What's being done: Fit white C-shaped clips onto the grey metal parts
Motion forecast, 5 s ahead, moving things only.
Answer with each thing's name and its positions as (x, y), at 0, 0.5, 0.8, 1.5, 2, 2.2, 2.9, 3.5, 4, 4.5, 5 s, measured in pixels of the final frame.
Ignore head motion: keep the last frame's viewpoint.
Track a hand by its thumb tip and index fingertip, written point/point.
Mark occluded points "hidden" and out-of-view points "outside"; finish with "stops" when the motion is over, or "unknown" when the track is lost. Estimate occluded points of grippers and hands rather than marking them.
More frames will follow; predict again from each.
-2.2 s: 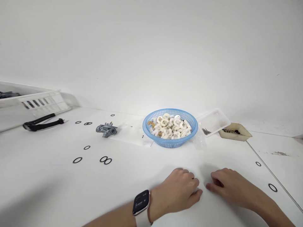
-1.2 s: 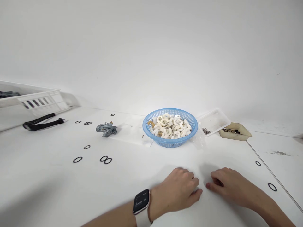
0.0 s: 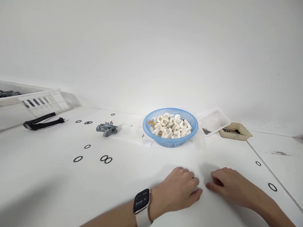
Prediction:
grey metal carburetor body: (107, 129) (107, 129) (107, 129) (107, 129) (107, 129) (107, 129) (112, 126) (213, 187) (197, 179) (186, 183) (188, 186)
left hand: (198, 190)/(190, 191) (199, 190)/(190, 192) (199, 190)/(189, 192) (198, 191)/(189, 192) (143, 111)/(132, 121) (123, 120)/(113, 119) (117, 124)/(112, 118) (191, 193)/(200, 163) (191, 196)/(198, 166) (192, 207)/(197, 162) (202, 222)/(200, 169)
right hand: (210, 183)/(223, 187) (210, 183)/(224, 187) (210, 183)/(224, 186) (210, 183)/(224, 188) (210, 183)/(225, 186) (212, 185)/(226, 187) (215, 186)/(229, 187) (212, 185)/(227, 186) (208, 171)/(222, 177) (194, 132)/(197, 135) (181, 121)/(183, 123)

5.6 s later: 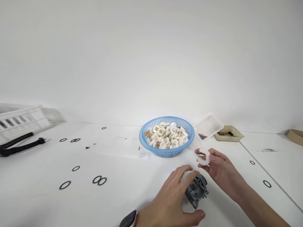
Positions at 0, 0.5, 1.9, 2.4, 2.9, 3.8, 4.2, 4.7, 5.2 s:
grey metal carburetor body: (196, 189) (202, 183) (202, 183) (202, 183) (202, 183) (202, 183) (202, 183) (208, 185) (212, 184)
white C-shaped clip: (204, 157) (193, 176) (191, 193) (184, 207) (184, 211) (184, 221) (185, 195) (195, 182) (198, 182)
left hand: (199, 217)/(200, 176) (195, 183)/(195, 174) (201, 198)/(177, 200) (197, 215)/(186, 211) (197, 218)/(185, 211) (197, 224)/(187, 219) (201, 195)/(186, 197) (201, 188)/(196, 180) (202, 182)/(200, 178)
right hand: (207, 155)/(208, 162) (200, 180)/(194, 184) (198, 179)/(192, 181) (195, 192)/(192, 195) (198, 192)/(191, 198) (199, 202)/(193, 214) (200, 184)/(197, 180) (201, 159)/(202, 174) (199, 162)/(213, 174)

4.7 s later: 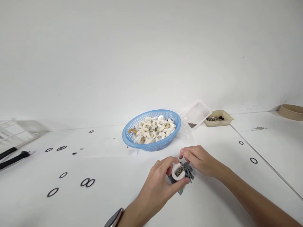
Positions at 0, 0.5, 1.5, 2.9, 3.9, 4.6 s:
grey metal carburetor body: (185, 175) (186, 174) (185, 174) (180, 177) (179, 178) (180, 174)
left hand: (184, 177)/(179, 169) (183, 171)/(182, 167) (184, 173)/(183, 167) (177, 178)/(180, 169) (178, 179)/(180, 169) (178, 175)/(184, 165)
right hand: (182, 148)/(185, 163) (180, 152)/(196, 161) (182, 161)/(197, 165) (195, 122)/(198, 125) (186, 118)/(188, 117) (180, 160)/(181, 161)

